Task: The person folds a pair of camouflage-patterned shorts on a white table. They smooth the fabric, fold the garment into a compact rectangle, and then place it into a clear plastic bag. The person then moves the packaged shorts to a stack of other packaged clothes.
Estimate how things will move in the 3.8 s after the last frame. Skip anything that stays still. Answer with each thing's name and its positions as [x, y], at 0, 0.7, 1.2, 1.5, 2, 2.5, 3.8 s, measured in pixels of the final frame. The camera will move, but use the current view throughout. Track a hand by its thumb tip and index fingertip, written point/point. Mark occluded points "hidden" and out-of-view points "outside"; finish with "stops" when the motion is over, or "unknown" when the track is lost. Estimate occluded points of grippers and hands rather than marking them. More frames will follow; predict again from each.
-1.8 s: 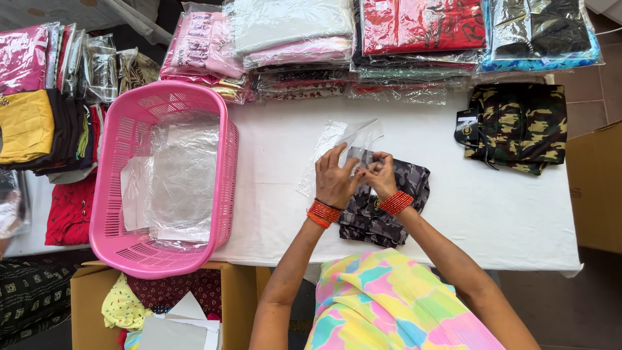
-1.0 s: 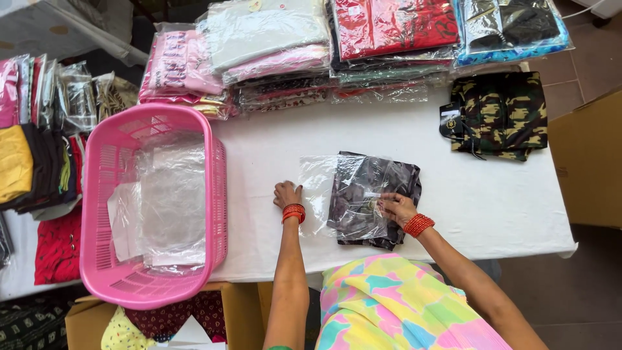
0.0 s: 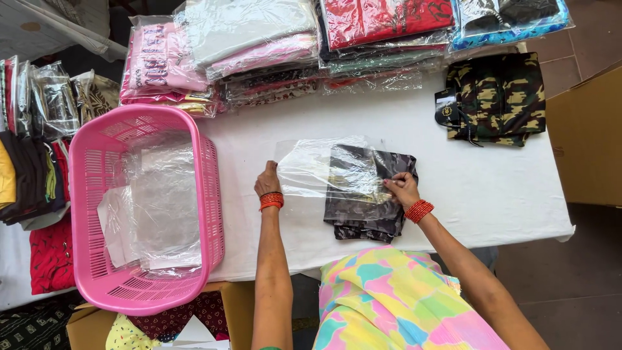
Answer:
grey camouflage shorts: [369, 193] [369, 193] [373, 194] [375, 194] [381, 196] [386, 187] [392, 188]
clear plastic bag: [328, 169] [306, 175] [297, 169] [297, 169] [297, 169] [297, 169] [288, 161]
left hand: [273, 165]/[273, 165] [370, 192]/[356, 176] [350, 201]/[357, 189] [348, 224]/[336, 217] [361, 211]/[350, 210] [390, 222]/[380, 199] [310, 176]/[312, 173]
right hand: [386, 180]/[394, 176] [361, 192]/[363, 186] [393, 201]/[418, 194] [388, 208]/[408, 200] [400, 203]/[415, 184] [382, 208]/[393, 189] [403, 209]/[400, 189]

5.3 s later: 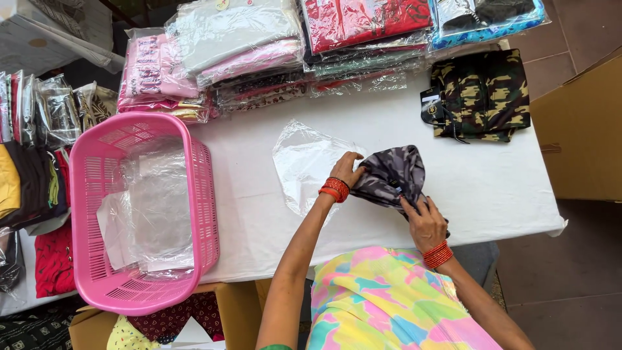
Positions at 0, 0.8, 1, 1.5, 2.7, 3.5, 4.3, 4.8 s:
grey camouflage shorts: [394, 182] [401, 182] [406, 179] [380, 187] [366, 168] [364, 167] [356, 154] [362, 156]
clear plastic bag: [313, 167] [322, 152] [330, 149] [339, 154] [362, 158] [364, 159] [355, 156] [364, 161]
left hand: [363, 164]/[361, 160] [363, 162]/[379, 136] [367, 154]/[376, 128] [405, 157]/[418, 129] [365, 203]/[371, 191] [370, 211]/[377, 198] [378, 217]/[392, 202] [316, 157]/[313, 155]
right hand: [412, 210]/[403, 197] [414, 208]/[413, 190] [417, 205]/[416, 187] [397, 215]/[390, 208] [384, 210]/[396, 180] [377, 206]/[389, 193] [379, 165]/[386, 157] [368, 190]/[392, 170]

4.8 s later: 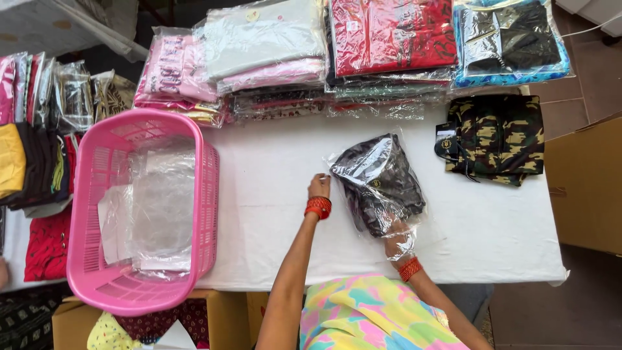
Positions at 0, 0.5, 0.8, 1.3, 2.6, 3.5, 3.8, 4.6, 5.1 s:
grey camouflage shorts: [379, 185] [369, 177] [367, 182] [364, 179] [360, 179] [370, 178] [369, 180] stops
clear plastic bag: [380, 190] [371, 182] [367, 182] [363, 180] [361, 183] [372, 181] [370, 182] [371, 184] [376, 187]
left hand: [332, 178]/[328, 176] [317, 153]/[318, 154] [310, 151]/[310, 152] [317, 171]/[318, 171] [326, 193]/[323, 195] [385, 162]/[389, 143] [384, 178]/[387, 156] [357, 228]/[342, 221] [362, 239]/[338, 209]
right hand: [382, 220]/[409, 203] [337, 201]/[338, 177] [342, 203]/[338, 185] [326, 186]/[325, 165] [326, 178]/[330, 159] [369, 196]/[378, 175] [388, 250]/[392, 228] [421, 213]/[430, 194] [432, 215]/[435, 206]

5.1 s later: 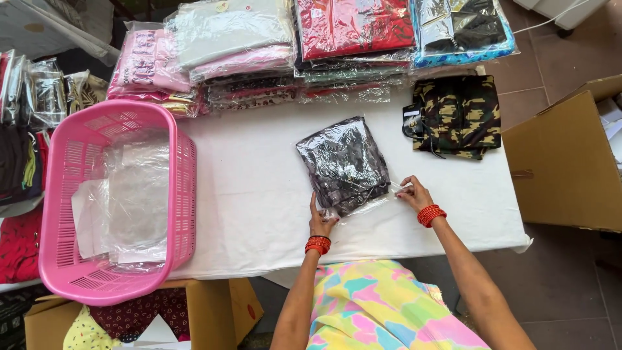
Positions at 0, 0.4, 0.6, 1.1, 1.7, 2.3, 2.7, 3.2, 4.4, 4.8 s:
grey camouflage shorts: [344, 166] [343, 170] [343, 168] [337, 166] [330, 156] [331, 159] [334, 164] [332, 166] [322, 178] [327, 177]
clear plastic bag: [346, 169] [344, 171] [344, 170] [338, 168] [331, 157] [330, 160] [334, 164] [331, 167] [322, 180] [326, 179]
left hand: [336, 221]/[311, 193] [337, 224]/[323, 191] [333, 224]/[330, 195] [323, 210]/[325, 189] [296, 182]/[303, 175] [304, 205]/[301, 195] [343, 219]/[345, 218] [327, 191]/[328, 194] [302, 196]/[309, 192] [307, 194]/[314, 190]
right hand: [400, 194]/[402, 185] [390, 205]/[390, 188] [393, 202]/[391, 191] [391, 196]/[385, 183] [381, 177]/[378, 171] [380, 197]/[376, 189] [379, 197]/[380, 195] [379, 204]/[377, 200] [351, 211]/[347, 214] [351, 203]/[343, 205]

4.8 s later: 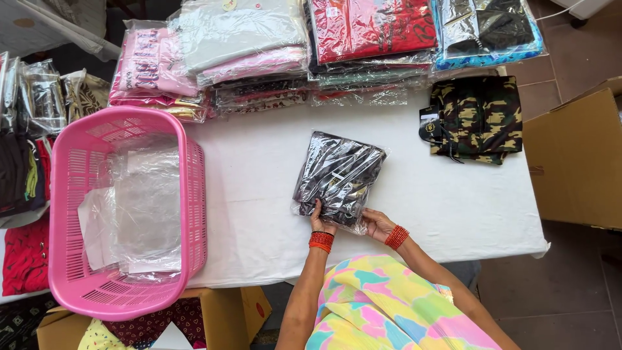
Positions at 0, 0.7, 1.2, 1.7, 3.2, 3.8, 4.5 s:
grey camouflage shorts: [338, 180] [340, 180] [330, 183] [333, 177] [434, 98] [456, 34] [466, 17]
clear plastic bag: [338, 182] [340, 182] [329, 185] [333, 178] [434, 98] [456, 34] [466, 17]
green camouflage shorts: [474, 118] [474, 118] [472, 117] [473, 130] [438, 200] stops
left hand: [318, 199]/[325, 193] [330, 201]/[328, 206] [319, 205]/[315, 202] [316, 195]/[311, 189] [406, 84]/[406, 78] [428, 23]/[422, 22] outside
right hand: [364, 208]/[355, 209] [413, 187]/[409, 183] [483, 138]/[474, 159] [471, 151]/[474, 157] [479, 103]/[479, 91] [502, 20]/outside outside

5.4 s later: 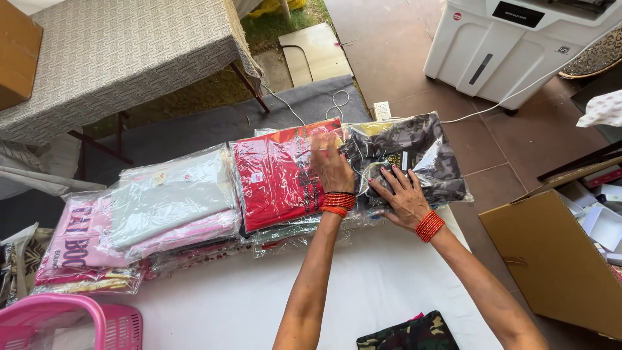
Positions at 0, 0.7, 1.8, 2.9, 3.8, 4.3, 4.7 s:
grey camouflage shorts: [406, 165] [402, 174] [403, 169] [392, 163] stops
clear plastic bag: [406, 165] [402, 174] [403, 169] [392, 163] stops
green camouflage shorts: [410, 335] [410, 335] [410, 335] [410, 335] [410, 335] [410, 335] outside
left hand: [343, 156]/[330, 135] [345, 152]/[340, 149] [364, 140]/[348, 148] [392, 134]/[378, 111] [390, 192]/[374, 163] [363, 248]/[349, 218] outside
right hand: [381, 216]/[369, 181] [386, 194]/[388, 174] [346, 227]/[356, 189] [409, 133]/[412, 112] [402, 176]/[409, 151] [437, 219]/[457, 197] outside/[459, 344]

